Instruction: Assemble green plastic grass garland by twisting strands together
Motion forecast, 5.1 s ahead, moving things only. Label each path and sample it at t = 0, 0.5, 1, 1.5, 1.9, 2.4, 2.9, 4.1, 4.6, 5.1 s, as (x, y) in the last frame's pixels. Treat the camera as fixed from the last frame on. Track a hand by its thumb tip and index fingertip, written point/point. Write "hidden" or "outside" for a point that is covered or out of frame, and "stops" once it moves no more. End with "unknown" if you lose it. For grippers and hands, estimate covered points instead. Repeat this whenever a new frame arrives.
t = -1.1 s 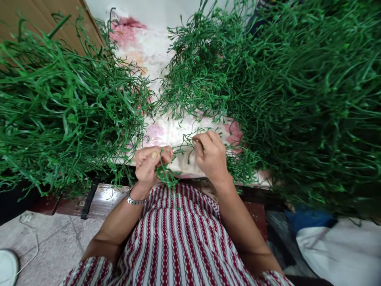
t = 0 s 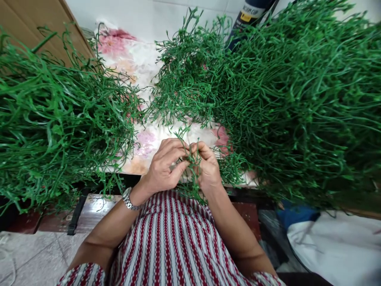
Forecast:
bunch of green plastic grass strands: (190, 171) (190, 169) (186, 172) (184, 176) (183, 178) (181, 178) (180, 180) stops
left hand: (186, 160)/(191, 156) (190, 160)/(189, 159) (173, 154)/(173, 159) (174, 162)/(179, 165) (174, 163)/(176, 167) (174, 164)/(173, 170) (175, 165)/(180, 167) (171, 166)/(176, 155) (168, 165)/(175, 165) (170, 165)/(176, 163)
right hand: (192, 153)/(195, 152) (191, 150)/(196, 148) (197, 157)/(194, 152) (178, 167)/(175, 153) (184, 160)/(179, 161) (178, 163)/(177, 162) (182, 165)/(181, 166) (181, 166)/(180, 168) stops

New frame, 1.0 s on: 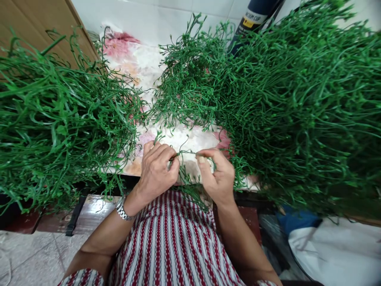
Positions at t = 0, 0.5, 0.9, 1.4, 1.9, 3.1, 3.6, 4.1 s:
bunch of green plastic grass strands: (188, 175) (186, 179) (185, 180) (183, 181) (182, 183) stops
left hand: (175, 156)/(175, 162) (176, 165)/(181, 168) (176, 166)/(178, 169) (176, 166)/(175, 173) (177, 168)/(182, 170) (172, 168)/(178, 158) (170, 168)/(177, 168) (172, 167)/(178, 165)
right hand: (199, 160)/(196, 155) (180, 170)/(177, 156) (186, 163)/(181, 163) (181, 166)/(179, 164) (184, 168)/(182, 168) (182, 169)/(182, 171) stops

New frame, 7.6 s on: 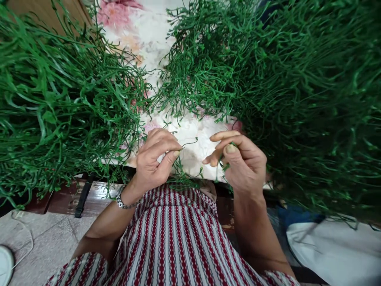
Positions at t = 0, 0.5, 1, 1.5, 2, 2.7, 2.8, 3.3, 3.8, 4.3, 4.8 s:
bunch of green plastic grass strands: (180, 172) (185, 172) (184, 173) (181, 173) (187, 174) (188, 177) (187, 178) (188, 176) (187, 177) (186, 190) (185, 197)
left hand: (180, 151)/(182, 151) (185, 150)/(190, 150) (184, 149)/(183, 152) (180, 140)/(177, 146) (178, 140)/(177, 141) (183, 147)/(185, 144) (183, 147)/(186, 146) (185, 154)/(186, 153) (187, 158)/(177, 165) (187, 186)/(176, 190) (188, 201)/(175, 202)
right hand: (228, 146)/(219, 149) (188, 157)/(185, 149) (188, 156)/(186, 158) (181, 167)/(185, 177) (280, 153)/(278, 150) (191, 156)/(188, 141) (181, 153)/(178, 149) (189, 154)/(188, 153) (192, 158)/(187, 163) (187, 181)/(189, 185) (189, 190)/(186, 190)

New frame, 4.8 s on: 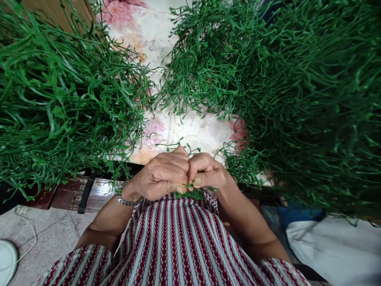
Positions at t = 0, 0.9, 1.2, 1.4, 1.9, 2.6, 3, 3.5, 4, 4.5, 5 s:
bunch of green plastic grass strands: (189, 191) (177, 171) (184, 165) (186, 170) (185, 170) (187, 177) (189, 186) (190, 189) (187, 163) (189, 166) (182, 161)
left hand: (193, 193)/(180, 195) (172, 157)/(181, 159) (189, 162)/(188, 154) (184, 156)/(186, 154) (177, 154)/(183, 158) (181, 164)/(179, 174) (191, 182)/(182, 192) (187, 183)/(184, 193) (186, 163)/(189, 171) (182, 161)/(188, 148) (184, 141)/(180, 141)
right hand: (193, 184)/(189, 185) (174, 164)/(175, 154) (191, 154)/(186, 152) (193, 153)/(188, 151) (205, 152)/(198, 145) (188, 169)/(204, 174) (197, 185)/(204, 190) (217, 184)/(209, 188) (219, 143)/(211, 145) (194, 151)/(190, 150) (193, 155)/(183, 144)

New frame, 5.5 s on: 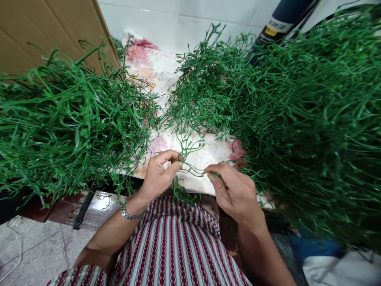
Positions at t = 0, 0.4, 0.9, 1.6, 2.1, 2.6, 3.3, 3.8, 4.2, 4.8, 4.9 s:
bunch of green plastic grass strands: (182, 176) (189, 183) (188, 191) (188, 198) (188, 189) (190, 191) (196, 213) (188, 184) (184, 182) (186, 191) (185, 191)
left hand: (180, 163)/(181, 163) (186, 174)/(190, 178) (184, 176)/(185, 183) (177, 186)/(176, 196) (186, 173)/(190, 179) (183, 177)/(183, 186) (179, 203)/(177, 218) (195, 162)/(193, 168) (195, 155)/(187, 163) (198, 177)/(187, 180) (195, 181)/(186, 182)
right hand: (211, 177)/(205, 174) (200, 173)/(193, 163) (198, 177)/(193, 174) (200, 189)/(203, 196) (204, 173)/(198, 171) (196, 180)/(196, 181) (200, 212)/(206, 217) (263, 151)/(256, 154) (193, 164)/(193, 159) (194, 176)/(201, 182) (196, 178)/(204, 186)

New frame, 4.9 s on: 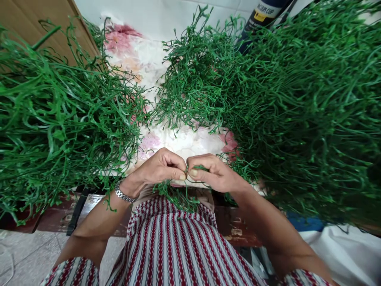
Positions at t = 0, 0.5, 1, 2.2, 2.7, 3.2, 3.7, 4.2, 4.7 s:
bunch of green plastic grass strands: (180, 189) (177, 180) (179, 183) (180, 176) (184, 178) (182, 181) (179, 179) stops
left hand: (190, 177)/(181, 179) (191, 152)/(178, 158) (190, 156)/(176, 164) (186, 142)/(188, 148) (184, 141)/(186, 149) (182, 139)/(178, 153) (177, 125)/(177, 139) (173, 129)/(173, 143) (173, 117)/(172, 133)
right hand: (191, 175)/(199, 181) (184, 157)/(186, 152) (185, 164)/(193, 169) (190, 151)/(188, 158) (185, 154)/(190, 161) (191, 151)/(192, 157) (196, 150)/(191, 145) (241, 158)/(246, 146) (262, 159)/(260, 157)

